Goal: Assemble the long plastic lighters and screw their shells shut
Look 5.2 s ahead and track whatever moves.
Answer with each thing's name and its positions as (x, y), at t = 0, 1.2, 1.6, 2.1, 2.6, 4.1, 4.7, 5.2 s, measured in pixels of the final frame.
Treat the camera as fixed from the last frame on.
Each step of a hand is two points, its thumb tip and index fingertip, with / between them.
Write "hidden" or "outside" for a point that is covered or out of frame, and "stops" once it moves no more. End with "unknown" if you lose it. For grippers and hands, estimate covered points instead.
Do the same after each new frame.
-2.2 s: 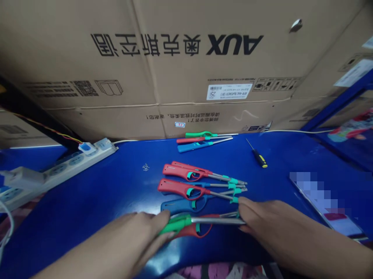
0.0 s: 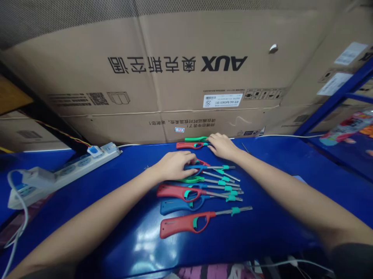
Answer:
orange-red long lighter shell: (188, 224) (188, 224) (188, 224) (188, 224) (188, 224) (191, 231) (197, 196) (197, 185)
red long lighter shell: (182, 192) (182, 192) (182, 192) (182, 192) (182, 192) (193, 199) (200, 181) (192, 172)
blue long lighter shell: (184, 205) (184, 205) (184, 205) (184, 205) (184, 205) (191, 209) (197, 186) (195, 181)
green long lighter: (191, 180) (191, 180) (191, 180) (191, 180) (191, 180) (198, 185) (195, 166) (183, 158)
green long lighter: (197, 139) (197, 139) (197, 139) (197, 139) (199, 143) (200, 180) (198, 165) (199, 156)
red long lighter: (191, 145) (203, 231) (211, 250) (192, 209) (194, 172) (185, 170) (183, 158) (185, 153)
blue long lighter: (195, 167) (185, 167) (185, 167) (185, 167) (185, 167) (185, 167) (188, 153) (190, 145)
red long lighter: (200, 162) (200, 162) (200, 162) (200, 162) (200, 162) (175, 170) (176, 165) hidden
metal lighter nozzle with wiring: (233, 211) (233, 211) (233, 211) (233, 211) (233, 211) (224, 215) hidden hidden
left hand: (197, 170)/(195, 164) (203, 246)/(194, 237) (204, 258)/(194, 258) (190, 213)/(183, 214) (195, 172)/(190, 172) (192, 228)/(194, 182) (201, 200)/(199, 168) (196, 194)/(195, 180)
right hand: (208, 146)/(207, 144) (224, 238)/(227, 240) (223, 251)/(233, 260) (222, 195)/(230, 204) (213, 146)/(211, 143) (220, 202)/(213, 182) (213, 187)/(205, 166) (205, 190)/(205, 181)

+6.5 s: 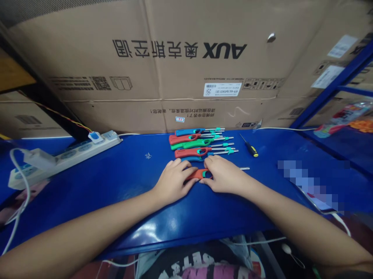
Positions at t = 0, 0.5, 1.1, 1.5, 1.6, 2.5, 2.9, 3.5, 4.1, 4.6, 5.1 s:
orange-red long lighter shell: (198, 174) (200, 177) (199, 175) (197, 165) (195, 163) (186, 161) (183, 154) (187, 158) (194, 168) (200, 171) (155, 174)
metal lighter nozzle with wiring: (244, 168) hidden hidden hidden hidden (209, 154) (205, 157) (200, 171) (233, 144) (258, 129) (274, 145)
metal lighter nozzle with wiring: (226, 150) (226, 150) (226, 150) (226, 150) (226, 150) (226, 150) (226, 150) (226, 150) (226, 150) (226, 150) (234, 151)
left hand: (197, 179)/(198, 171) (198, 182)/(199, 172) (198, 179)/(197, 172) (193, 169)/(194, 164) (192, 167)/(193, 163) (193, 168)/(191, 158) (194, 164)/(191, 160) (197, 167)/(196, 162) (192, 177)/(192, 161) (196, 177)/(200, 166) (149, 179)/(156, 173)
right hand: (202, 181)/(206, 172) (203, 186)/(208, 174) (205, 185)/(207, 171) (210, 163)/(208, 164) (210, 160)/(207, 163) (216, 153)/(216, 157) (213, 155)/(213, 158) (198, 174)/(200, 172) (231, 145)/(230, 146) (254, 137)/(256, 133) (198, 160)/(199, 153)

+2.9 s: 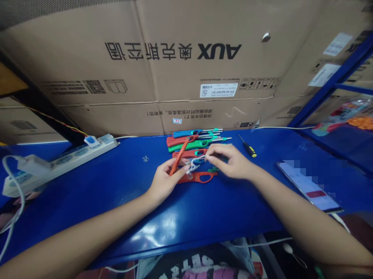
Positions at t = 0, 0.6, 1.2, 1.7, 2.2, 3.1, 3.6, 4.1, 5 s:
orange-red long lighter shell: (179, 157) (184, 161) (191, 171) (197, 174) (151, 179) (129, 143) stops
red long lighter shell: (189, 153) (189, 153) (189, 153) (189, 153) (188, 157) (195, 186) (197, 185) (195, 172) (173, 164)
metal lighter nozzle with wiring: (201, 160) (197, 173) (231, 145) (256, 129) (271, 146) stops
metal lighter nozzle with wiring: (223, 152) (223, 152) (223, 152) (223, 152) (231, 153) hidden hidden hidden (207, 158)
left hand: (191, 166)/(188, 162) (194, 169)/(193, 164) (190, 180)/(190, 163) (193, 180)/(198, 168) (146, 183)/(153, 176) (188, 182)/(190, 172) (193, 191)/(193, 183) (191, 179)/(191, 173) (181, 168)/(177, 166)
right hand: (210, 157)/(210, 160) (195, 177)/(198, 174) (229, 146)/(228, 146) (252, 137)/(254, 133) (195, 162)/(196, 154) (202, 193)/(202, 178) (200, 191)/(204, 182) (203, 167)/(202, 169) (210, 155)/(212, 158)

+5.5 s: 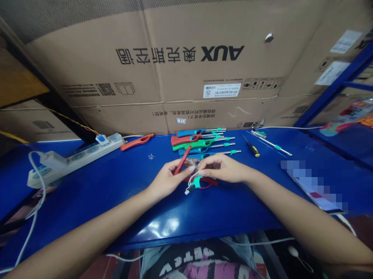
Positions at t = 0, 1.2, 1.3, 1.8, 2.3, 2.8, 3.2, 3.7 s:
red long lighter shell: (182, 160) (159, 179) (148, 162) (137, 145) (129, 151) stops
blue long lighter shell: (197, 157) (195, 159) (196, 162) (197, 174) (197, 176) (189, 160) (181, 163) (181, 166)
metal lighter nozzle with wiring: (198, 176) (262, 141) stops
metal lighter nozzle with wiring: (229, 153) (238, 156) hidden hidden hidden (200, 164) (198, 167) (202, 164)
left hand: (197, 167)/(198, 165) (150, 182)/(162, 178) (143, 169)/(152, 163) (144, 149)/(143, 144) (195, 183)/(198, 172) (188, 168)/(189, 160) (188, 174)/(183, 165) (186, 171)/(182, 172)
right hand: (199, 175)/(199, 177) (203, 166)/(204, 157) (206, 168)/(206, 157) (208, 182)/(209, 170) (202, 186)/(202, 171) (204, 165)/(206, 167) (204, 166)/(204, 168) (207, 162)/(210, 167)

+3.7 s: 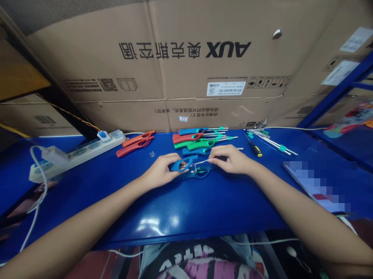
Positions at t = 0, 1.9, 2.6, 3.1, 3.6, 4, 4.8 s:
blue long lighter shell: (183, 164) (194, 172) (144, 173) (135, 152) (139, 149) (136, 150) (136, 150)
blue long lighter shell: (197, 151) (197, 151) (196, 155) (200, 160) (200, 164) (199, 174) (195, 171)
metal lighter nozzle with wiring: (204, 162) (253, 136) (266, 149) stops
left hand: (188, 170)/(184, 170) (189, 180)/(194, 166) (135, 178)/(143, 173) (125, 158)/(135, 149) (132, 154)/(141, 147) (190, 176)/(192, 161) (196, 178)/(197, 169)
right hand: (209, 161)/(212, 166) (253, 133)/(260, 131) (208, 166)/(207, 161) (212, 163)/(212, 157) (213, 171)/(214, 162) (211, 182)/(211, 171) (204, 180)/(204, 167)

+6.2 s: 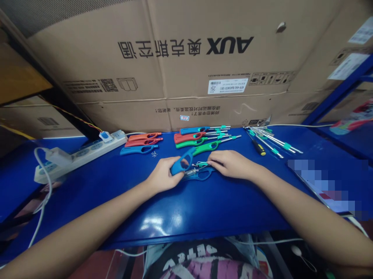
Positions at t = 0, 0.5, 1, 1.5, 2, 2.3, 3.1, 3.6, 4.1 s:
blue long lighter shell: (182, 163) (184, 160) (177, 156) (191, 167) (191, 178) (190, 185) (147, 134) (142, 135) (142, 135)
green long lighter: (205, 147) (205, 147) (205, 147) (205, 147) (205, 147) (202, 151) (202, 165) (203, 169) (199, 172)
metal lighter nozzle with wiring: (203, 164) (206, 159) (199, 167) (240, 127) (256, 131) (280, 137) stops
left hand: (185, 171)/(188, 168) (189, 170)/(188, 166) (192, 160)/(191, 159) (191, 173)/(188, 162) (187, 185)/(194, 172) (184, 197)/(194, 182) (144, 141)/(146, 136) (186, 171)/(191, 158) (198, 178)/(200, 171)
right hand: (208, 164)/(210, 167) (211, 161)/(213, 165) (208, 168)/(209, 171) (240, 128)/(240, 131) (255, 131)/(254, 125) (213, 154)/(207, 147) (210, 173)/(209, 165) (212, 178)/(214, 167) (207, 181)/(209, 170)

